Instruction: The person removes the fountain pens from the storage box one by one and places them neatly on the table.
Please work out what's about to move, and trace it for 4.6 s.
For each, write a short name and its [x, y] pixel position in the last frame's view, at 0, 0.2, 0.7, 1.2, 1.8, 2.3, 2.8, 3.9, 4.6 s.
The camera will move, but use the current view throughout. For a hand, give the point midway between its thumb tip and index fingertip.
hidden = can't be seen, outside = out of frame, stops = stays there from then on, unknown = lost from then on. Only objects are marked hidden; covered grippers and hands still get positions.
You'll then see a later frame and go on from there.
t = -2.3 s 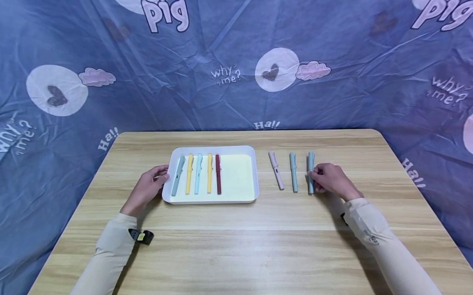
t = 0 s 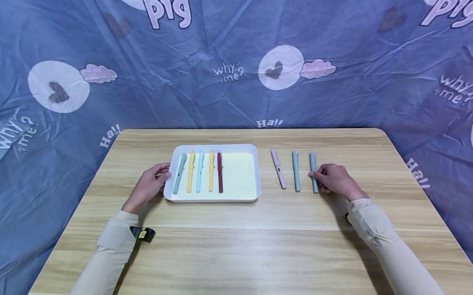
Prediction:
right hand: [320, 179] [320, 179] [321, 174] [309, 165] [289, 162] [266, 164] [249, 169] [230, 175] [226, 177]

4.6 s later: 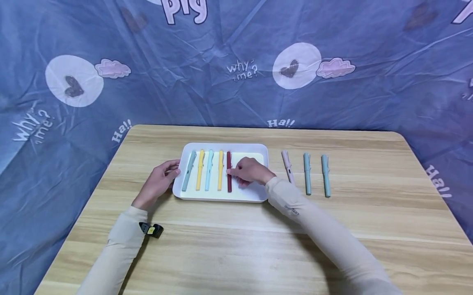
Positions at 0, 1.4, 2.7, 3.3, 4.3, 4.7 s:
dark red fountain pen: [229, 171] [229, 172] [229, 172] [230, 172] [237, 167] [244, 165]
right hand: [236, 177] [233, 179] [234, 178] [235, 178] [241, 175] [249, 173]

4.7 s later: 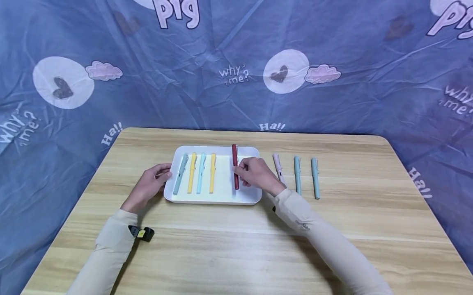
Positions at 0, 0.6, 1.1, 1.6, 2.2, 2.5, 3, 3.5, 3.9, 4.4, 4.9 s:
dark red fountain pen: [236, 166] [251, 165] [268, 165] [291, 165] [318, 169] [331, 171] [338, 178] stops
right hand: [241, 174] [256, 173] [274, 172] [296, 173] [325, 177] [337, 179] [344, 185] stops

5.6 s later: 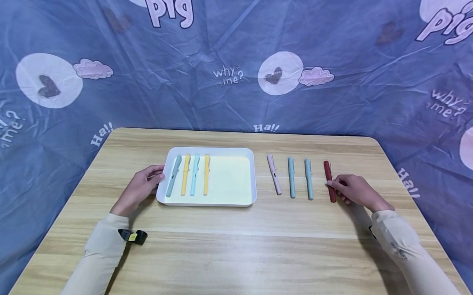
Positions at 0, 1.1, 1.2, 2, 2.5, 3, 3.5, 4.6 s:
right hand: [338, 189] [341, 183] [341, 182] [316, 169] [300, 167] [286, 165] [271, 161] [233, 169]

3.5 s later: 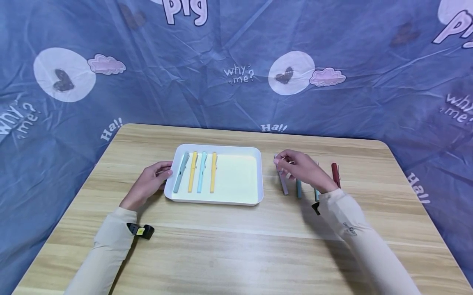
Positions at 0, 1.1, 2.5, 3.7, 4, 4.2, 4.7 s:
right hand: [280, 162] [242, 168] [223, 177] [217, 174] stops

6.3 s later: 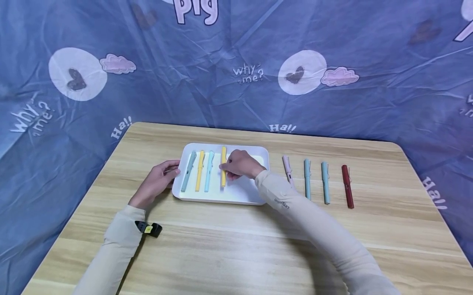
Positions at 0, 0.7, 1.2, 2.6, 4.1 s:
yellow fountain pen: [223, 166] [231, 164] [251, 164] [303, 213] [299, 231]
right hand: [227, 172] [235, 172] [257, 172] [310, 223] [304, 241]

